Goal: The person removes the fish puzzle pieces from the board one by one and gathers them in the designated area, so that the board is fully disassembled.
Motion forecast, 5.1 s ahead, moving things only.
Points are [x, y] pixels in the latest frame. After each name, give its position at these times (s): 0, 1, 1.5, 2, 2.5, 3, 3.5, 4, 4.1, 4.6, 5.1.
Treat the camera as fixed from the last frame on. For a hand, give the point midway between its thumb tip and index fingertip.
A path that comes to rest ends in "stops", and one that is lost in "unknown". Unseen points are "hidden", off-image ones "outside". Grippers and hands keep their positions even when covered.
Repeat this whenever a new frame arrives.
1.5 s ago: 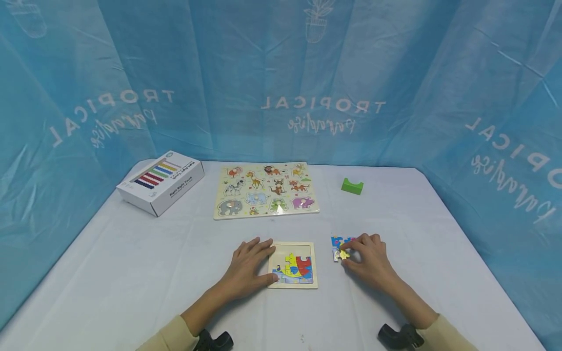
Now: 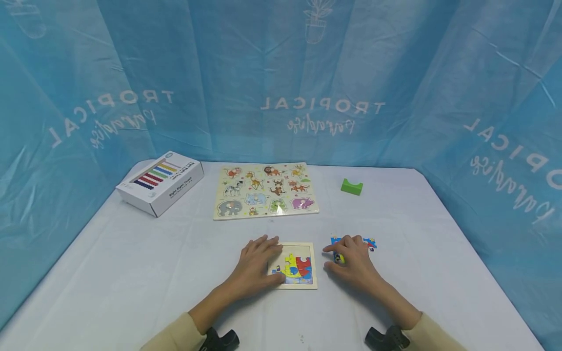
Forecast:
right hand: [319, 258] [293, 260] [288, 261] stops

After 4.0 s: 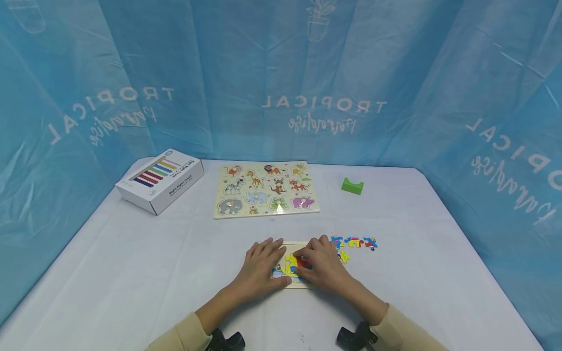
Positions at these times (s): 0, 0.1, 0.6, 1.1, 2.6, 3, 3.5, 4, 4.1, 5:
yellow fish-body puzzle piece with blue fin: [292, 263] [292, 263] [292, 264] [293, 263] [294, 261] [305, 259] [330, 252] [351, 252] [352, 252] [356, 256]
right hand: [288, 263] [288, 263] [289, 262] [289, 262] [291, 261] [303, 258] [326, 252] [349, 255] [351, 255] [355, 256]

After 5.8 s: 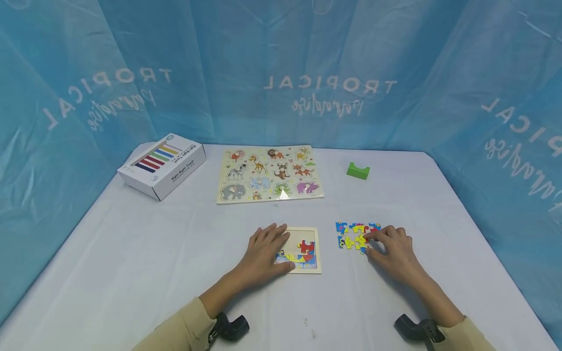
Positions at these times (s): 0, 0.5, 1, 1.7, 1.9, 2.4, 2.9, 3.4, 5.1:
red fish-tail puzzle piece: [307, 247] [307, 247] [307, 247] [307, 247] [306, 248] [306, 249] [306, 249] [319, 245] [379, 245]
right hand: [360, 243] [358, 242] [332, 244] [306, 249] [306, 249] [305, 248] [305, 249] [318, 246] [378, 245]

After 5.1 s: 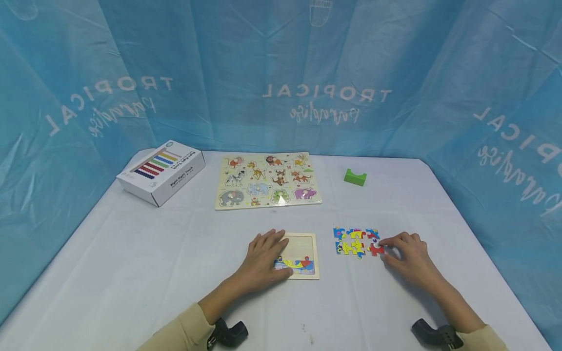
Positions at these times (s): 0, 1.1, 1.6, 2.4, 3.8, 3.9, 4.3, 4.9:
right hand: [375, 250] [374, 248] [341, 250] [285, 260] [277, 266] stops

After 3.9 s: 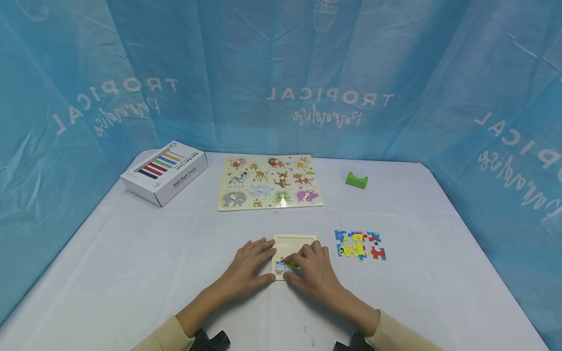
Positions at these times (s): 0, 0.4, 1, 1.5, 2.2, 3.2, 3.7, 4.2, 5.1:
light blue corner puzzle piece: [282, 267] [282, 268] [282, 267] [282, 267] [282, 267] [332, 262] [346, 268] stops
right hand: [279, 267] [279, 267] [279, 266] [279, 267] [280, 267] [329, 263] [343, 268] [345, 270] [334, 268]

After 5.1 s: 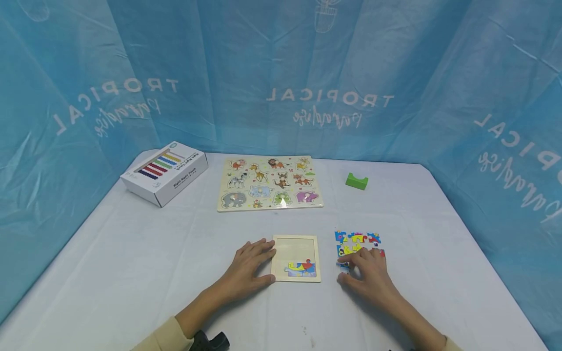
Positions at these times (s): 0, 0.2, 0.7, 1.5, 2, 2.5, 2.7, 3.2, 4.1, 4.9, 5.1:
blue and yellow fish-belly puzzle piece: [295, 269] [295, 269] [295, 269] [295, 269] [295, 269] [295, 270] [295, 270] [295, 270] [318, 264] [362, 267] [362, 269]
right hand: [333, 269] [323, 268] [299, 269] [291, 268] [292, 268] [292, 268] [290, 268] [291, 268] [314, 265] [356, 268] [360, 270]

